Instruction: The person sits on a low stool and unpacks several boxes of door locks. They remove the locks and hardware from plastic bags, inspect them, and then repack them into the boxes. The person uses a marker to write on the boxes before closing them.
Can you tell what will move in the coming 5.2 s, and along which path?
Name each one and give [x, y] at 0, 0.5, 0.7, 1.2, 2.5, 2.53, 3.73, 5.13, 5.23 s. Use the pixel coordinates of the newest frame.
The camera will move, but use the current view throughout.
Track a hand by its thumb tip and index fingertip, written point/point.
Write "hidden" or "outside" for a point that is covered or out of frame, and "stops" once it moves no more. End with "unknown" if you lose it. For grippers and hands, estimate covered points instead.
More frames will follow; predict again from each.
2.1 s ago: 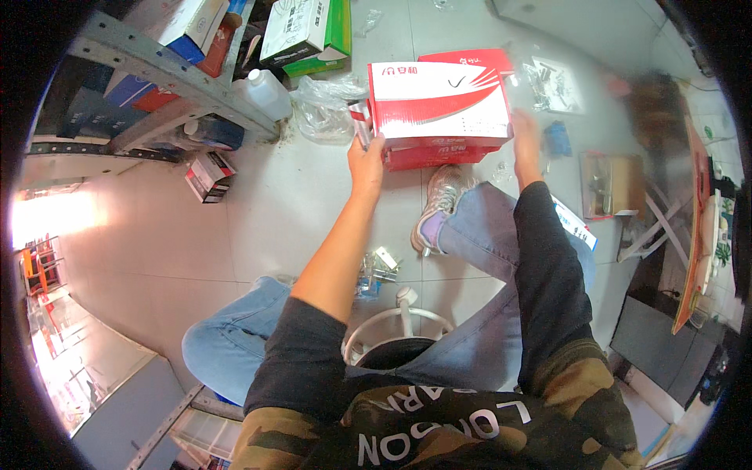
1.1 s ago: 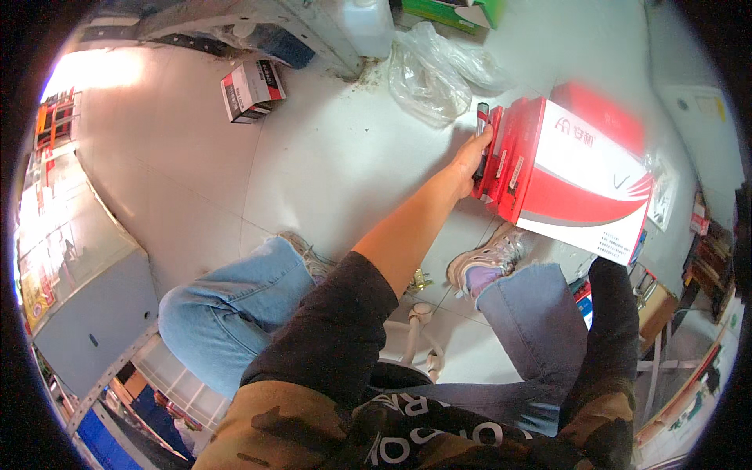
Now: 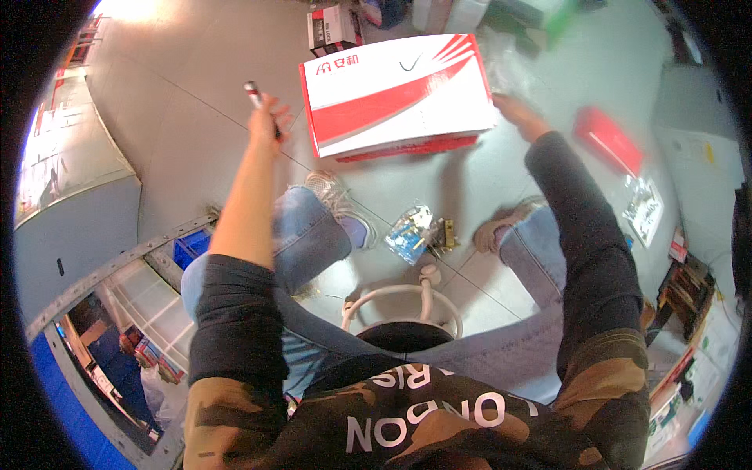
marker pen: [263, 110] [329, 176] [342, 192] [419, 193] [449, 311] [450, 309] [451, 296] [448, 332] [445, 329]
left hand: [269, 95]/[277, 102] [329, 161]/[361, 165] [346, 178]/[360, 170] [421, 205]/[410, 196] [449, 321]/[451, 309] [448, 319]/[449, 306] [449, 307]/[448, 293] [429, 334]/[430, 323] [430, 329]/[430, 317]
right hand: [483, 93]/[479, 99] [443, 316]/[446, 293] [427, 343]/[432, 325] [452, 324]/[455, 315] [453, 324]/[459, 310] [454, 322]/[460, 309] [456, 307]/[459, 304] [457, 349]/[465, 336] [454, 346]/[462, 334]

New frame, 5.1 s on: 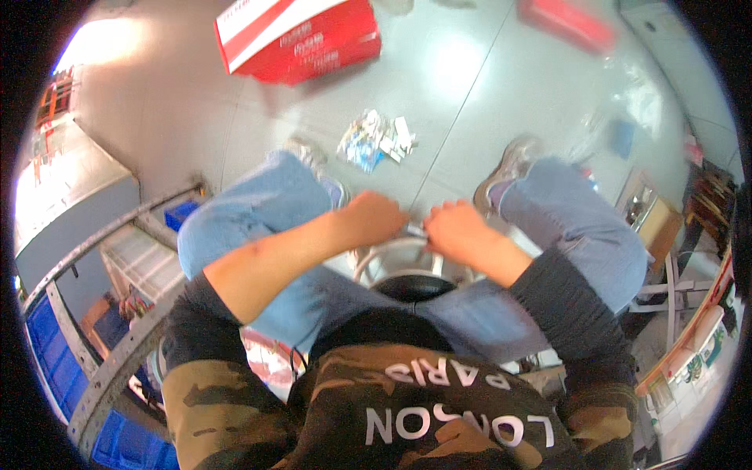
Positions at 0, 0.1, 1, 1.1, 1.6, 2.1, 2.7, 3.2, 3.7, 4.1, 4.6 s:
marker pen: [414, 230] [409, 227] [377, 205] [379, 206] [381, 207] [413, 188] [415, 197] [418, 200] [415, 202] [414, 202] [409, 204]
left hand: [392, 236]/[391, 223] [390, 228]/[388, 215] [371, 217]/[365, 201] [372, 219]/[367, 203] [373, 220]/[370, 203] [395, 206]/[390, 188] [400, 215]/[398, 199] [405, 216]/[405, 198] [402, 216]/[402, 199] [400, 216]/[402, 199] [396, 214]/[399, 199]
right hand: [429, 251]/[437, 234] [425, 247]/[432, 231] [402, 205]/[401, 203] [404, 207]/[403, 205] [406, 207]/[407, 206] [425, 201]/[427, 187] [422, 208]/[422, 194] [423, 218]/[427, 201] [421, 218]/[427, 200] [418, 219]/[425, 202] [418, 216]/[423, 206]

